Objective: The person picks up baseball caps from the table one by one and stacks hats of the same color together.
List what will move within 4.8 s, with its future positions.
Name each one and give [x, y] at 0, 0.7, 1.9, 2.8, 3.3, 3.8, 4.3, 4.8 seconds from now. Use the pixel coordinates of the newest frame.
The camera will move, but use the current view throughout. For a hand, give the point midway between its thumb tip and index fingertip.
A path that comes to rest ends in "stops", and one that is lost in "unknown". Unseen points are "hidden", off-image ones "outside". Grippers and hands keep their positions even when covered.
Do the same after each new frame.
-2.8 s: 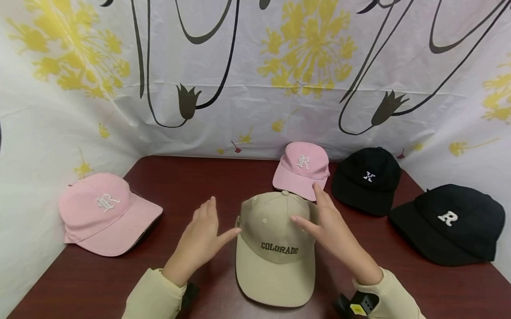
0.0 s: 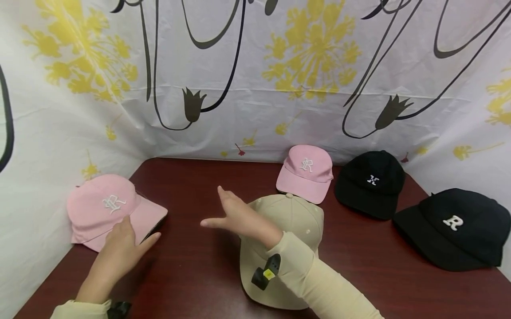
left hand: [147, 225] [128, 235] [112, 236] [106, 236] [108, 235] [111, 234] [110, 231] [107, 225]
right hand: [215, 204] [199, 208] [177, 207] [168, 205] [161, 209] [155, 220] [153, 223] [150, 215]

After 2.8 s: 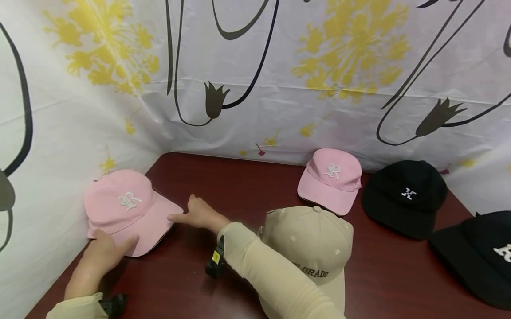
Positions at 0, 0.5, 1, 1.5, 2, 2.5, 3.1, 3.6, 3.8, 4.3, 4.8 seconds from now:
pink baseball cap with white R: [129, 211] [128, 211] [128, 209] [129, 209] [129, 207] [140, 206] [156, 207] [170, 208] [173, 211] [189, 222] [201, 237]
left hand: [122, 234] [124, 234] [127, 233] [126, 230] [123, 224] [133, 218] [146, 214] [159, 212] [161, 216] [174, 222] [182, 236]
right hand: [185, 206] [177, 209] [171, 220] [169, 224] [166, 216] [174, 209] [186, 205] [198, 204] [202, 206] [218, 220] [230, 237]

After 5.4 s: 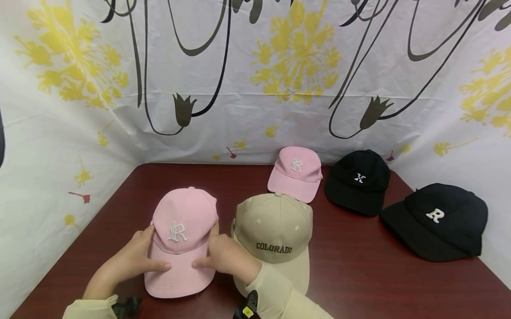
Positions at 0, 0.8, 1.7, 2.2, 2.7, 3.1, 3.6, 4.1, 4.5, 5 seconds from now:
pink baseball cap with white R: [182, 241] [183, 242] [186, 241] [194, 241] stops
left hand: [167, 245] [166, 247] [177, 222] [196, 206] [216, 189] [234, 181] unknown
right hand: [211, 240] [211, 243] [214, 241] [225, 211] [250, 189] [273, 180] [294, 178] [305, 176] [311, 175] [316, 179]

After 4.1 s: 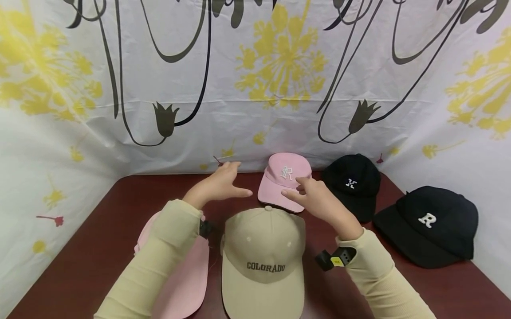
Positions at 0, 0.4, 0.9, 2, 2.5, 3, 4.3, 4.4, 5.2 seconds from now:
pink baseball cap with white R: [285, 181] [285, 181] [285, 181] [286, 179] [285, 179] [283, 177] [286, 150] [285, 150] [282, 152]
left hand: [250, 177] [252, 172] [258, 167] [265, 188] [270, 190] [275, 187] [270, 149] [269, 149] [265, 150]
right hand: [294, 185] [301, 183] [306, 186] [302, 189] [300, 191] [302, 187] [307, 158] stops

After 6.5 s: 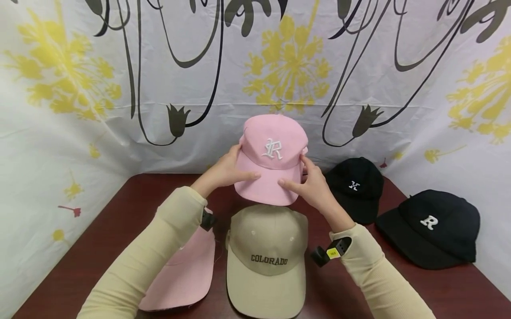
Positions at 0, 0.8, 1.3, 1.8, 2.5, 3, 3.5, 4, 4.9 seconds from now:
pink baseball cap with white R: [271, 159] [257, 165] [249, 168] [241, 171] [229, 174] [220, 177] [213, 180] [203, 185] [183, 198]
left hand: [253, 158] [238, 165] [230, 169] [221, 171] [209, 175] [201, 178] [194, 182] [185, 188] [165, 201]
right hand: [296, 166] [279, 173] [273, 176] [264, 179] [255, 181] [247, 183] [237, 187] [231, 190] [211, 202]

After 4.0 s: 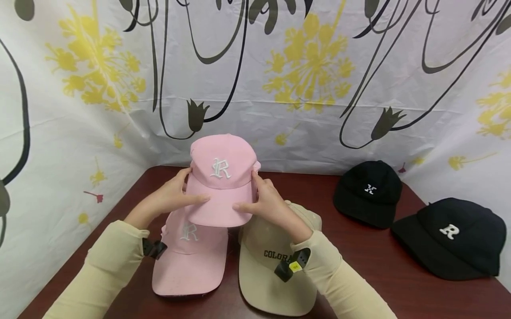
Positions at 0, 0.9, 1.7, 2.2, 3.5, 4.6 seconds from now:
pink baseball cap with white R: [221, 180] [202, 191] [197, 205] [196, 213] [196, 221] [195, 222]
left hand: [204, 182] [184, 194] [180, 209] [178, 218] [180, 227] [179, 229]
right hand: [248, 187] [229, 198] [224, 212] [222, 218] [224, 231] [224, 230]

